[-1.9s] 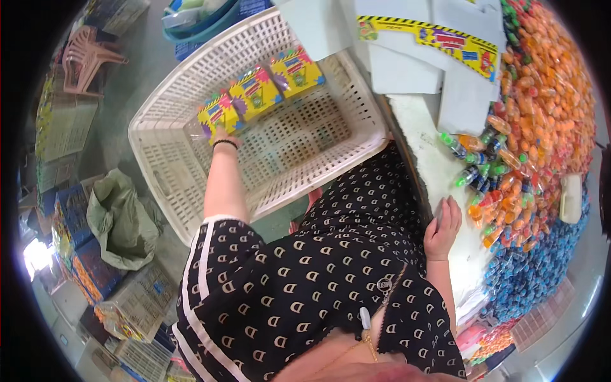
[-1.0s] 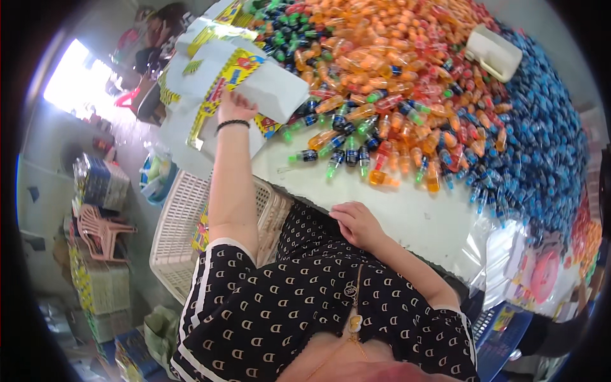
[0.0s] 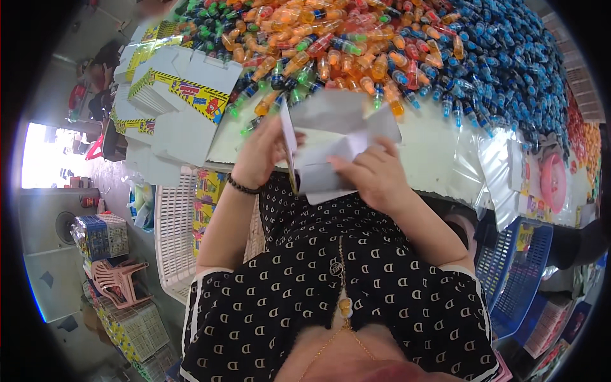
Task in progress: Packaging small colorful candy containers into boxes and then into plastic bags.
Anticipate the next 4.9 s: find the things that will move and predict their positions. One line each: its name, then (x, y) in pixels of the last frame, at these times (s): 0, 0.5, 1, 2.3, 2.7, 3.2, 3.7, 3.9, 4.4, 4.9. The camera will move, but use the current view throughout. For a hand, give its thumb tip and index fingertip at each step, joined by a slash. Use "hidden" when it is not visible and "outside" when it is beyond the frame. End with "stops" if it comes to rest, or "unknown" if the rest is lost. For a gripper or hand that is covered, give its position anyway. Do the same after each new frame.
yellow cardboard candy display box: (329, 148) (337, 169) (337, 181) (341, 174) (342, 158) stops
bunch of red candy bottles: hidden hidden hidden hidden hidden hidden (342, 29) (347, 28) (311, 47) (313, 121)
bunch of red candy bottles: hidden hidden hidden hidden (422, 52) (409, 52) (390, 58) (394, 60) (420, 64) (417, 73)
left hand: (274, 123)/(272, 109) (311, 164)/(295, 134) (316, 166)/(319, 145) (324, 151)/(321, 140) (338, 46)/(335, 38) (375, 29)/(368, 13) (344, 40)/(346, 14) (348, 43)/(345, 14) (313, 15)/(307, 13) (317, 90)/(319, 92)
right hand: (354, 167)/(346, 152) (390, 165)/(388, 148) (367, 182)/(344, 152) (384, 172)/(386, 144) (421, 53)/(424, 40) (406, 57)/(409, 41) (378, 62)/(385, 48) (384, 62)/(393, 49) (414, 57)/(426, 44) (415, 76)/(421, 65)

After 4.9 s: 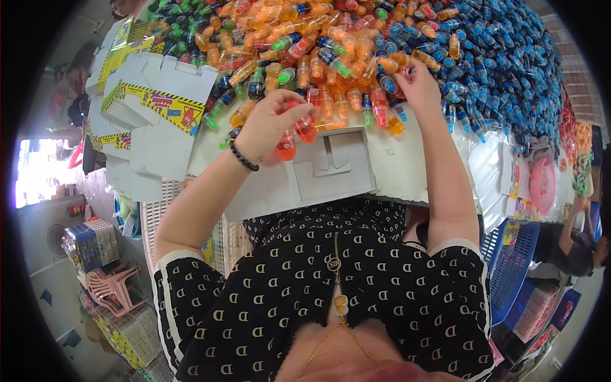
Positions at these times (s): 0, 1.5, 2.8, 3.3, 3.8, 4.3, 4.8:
bunch of red candy bottles: (296, 132) (327, 209) (307, 212) stops
bunch of red candy bottles: (408, 72) (346, 207) (346, 212) stops
red and green-capped candy bottles: hidden hidden (299, 50) (300, 37) (300, 115) (294, 95) (294, 132)
bunch of green-capped dark candy bottles: hidden hidden (378, 98) (361, 70) (354, 91) (346, 64) (346, 62)
left hand: (300, 102)/(302, 101) (324, 227)/(336, 217) (289, 42)/(286, 37) (307, 35)/(296, 33) (295, 136)/(297, 130) (301, 95)/(299, 86) (296, 119)/(298, 107)
right hand: (406, 77)/(413, 65) (349, 218)/(342, 204) (377, 96)/(380, 80) (362, 69)/(367, 61) (357, 74)/(350, 68) (343, 58)/(350, 53) (346, 57)/(354, 52)

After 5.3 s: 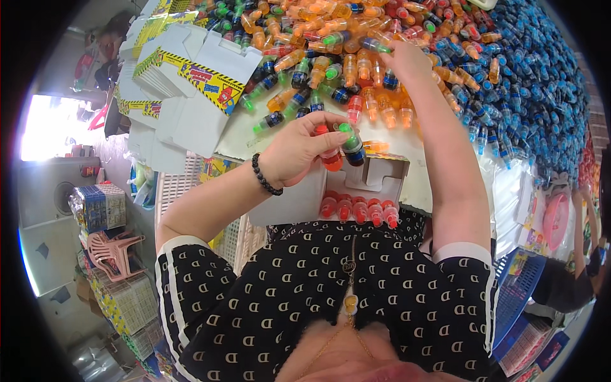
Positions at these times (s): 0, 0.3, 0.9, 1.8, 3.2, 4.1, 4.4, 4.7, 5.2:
red and green-capped candy bottles: (341, 146) (337, 165) (336, 205) (329, 201) stops
bunch of green-capped dark candy bottles: (387, 59) (412, 124) (372, 204) stops
orange and blue-capped candy bottles: hidden hidden hidden (378, 134) (383, 126) (339, 195) (334, 192) (334, 192) (333, 185)
bunch of blue-capped candy bottles: hidden hidden hidden (483, 119) (444, 148) (375, 200) (365, 191) (366, 191) (373, 188)
left hand: (343, 135)/(350, 124) (345, 169)/(352, 153) (348, 219)/(359, 199) (371, 141)/(366, 127) (383, 105)/(382, 98) (339, 196)/(349, 181) (330, 199)/(341, 182) (335, 191)/(341, 178) (356, 116)/(366, 107)
right hand: (382, 57)/(393, 52) (412, 116)/(414, 102) (384, 203)/(375, 191) (481, 113)/(492, 105) (443, 158)/(441, 147) (392, 209)/(379, 197) (375, 197)/(365, 186) (381, 193)/(369, 178) (419, 134)/(425, 123)

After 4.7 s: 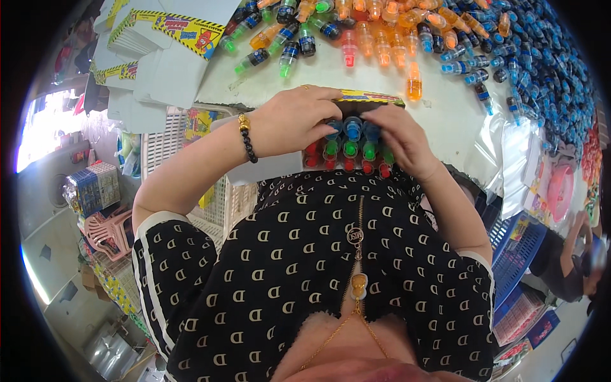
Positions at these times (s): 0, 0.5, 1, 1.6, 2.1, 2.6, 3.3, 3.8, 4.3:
yellow cardboard candy display box: (353, 134) (353, 134) (353, 134) (353, 134) (353, 134) (353, 134) (349, 128) (350, 122) (352, 119)
bunch of orange candy bottles: hidden (377, 46) (389, 52) (375, 60) (385, 39) (410, 41) (328, 100) (322, 92) hidden
bunch of orange candy bottles: hidden (411, 76) (428, 22) (403, 48) (441, 79) (436, 96) (368, 101) (373, 96) hidden
left hand: (328, 132)/(335, 116) (351, 51)/(362, 43) (370, 51)/(381, 46) (361, 59)/(371, 51) (380, 43)/(381, 32) (399, 45)/(404, 41) (326, 109)/(339, 86) (312, 93)/(308, 66) (344, 144)/(360, 112)
right hand: (382, 135)/(368, 117) (423, 75)/(429, 65) (437, 30)/(440, 17) (406, 70)/(396, 57) (441, 83)/(446, 70) (436, 103)/(441, 84) (376, 95)/(365, 89) (386, 94)/(385, 62) (480, 144)/(486, 146)

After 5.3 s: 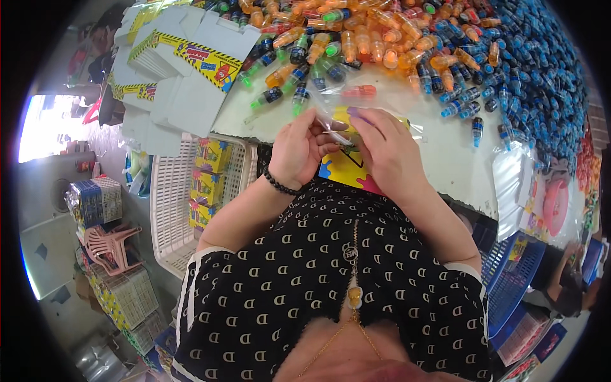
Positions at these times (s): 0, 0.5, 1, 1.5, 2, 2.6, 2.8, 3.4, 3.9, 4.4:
clear plastic bag: (348, 110) (343, 114) (337, 109) (315, 107) (299, 62) (272, 54) (271, 77) (245, 151) (279, 227) (257, 248)
left hand: (316, 109)/(331, 115) (321, 137)/(331, 145) (311, 146)/(318, 150) (288, 131)/(295, 137) (252, 51)/(284, 44) (327, 70)/(336, 85) (304, 81)/(309, 92) (253, 98)/(255, 84) (294, 62)/(304, 29) (299, 67)/(324, 30)
right hand: (359, 141)/(355, 121) (359, 155)/(353, 142) (389, 135)/(380, 121) (392, 95)/(385, 82) (377, 76)/(365, 64) (338, 84)/(352, 82) (340, 72)/(358, 70) (322, 101)/(327, 93) (340, 96)/(338, 69) (325, 106)/(321, 95)

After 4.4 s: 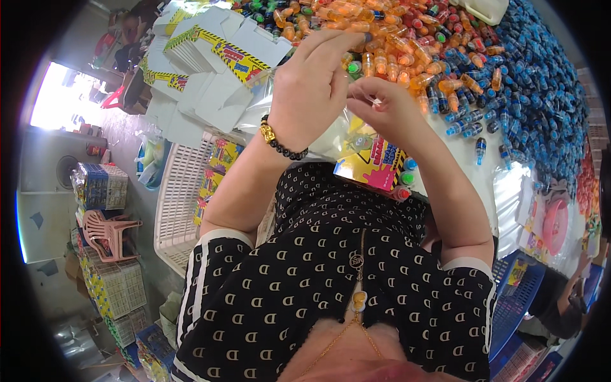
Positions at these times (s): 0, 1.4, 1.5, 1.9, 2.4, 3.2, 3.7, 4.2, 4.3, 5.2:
yellow cardboard candy display box: (374, 158) (374, 158) (374, 158) (370, 177) (367, 180) (372, 166) (367, 171) (367, 172) (367, 169) (361, 160)
clear plastic bag: (325, 119) (391, 101) (392, 99) (385, 107) (373, 118) (376, 123) (376, 137) (371, 158) (369, 152) (364, 155)
left hand: (335, 65)/(358, 39) (348, 134)/(346, 129) (349, 136)/(346, 129) (344, 141)/(342, 140) (333, 159)/(331, 156) (329, 170)/(333, 163) (328, 175)/(333, 168) (317, 206)/(320, 199) (319, 205)/(321, 198) (342, 165)/(337, 155)
right hand: (348, 105)/(345, 96) (422, 158)/(424, 152) (422, 158)/(424, 153) (418, 165)/(420, 161) (410, 175)/(413, 171) (413, 190)/(414, 181) (408, 200)/(410, 195) (404, 218)/(406, 211) (406, 214)/(410, 206) (410, 210)/(408, 181)

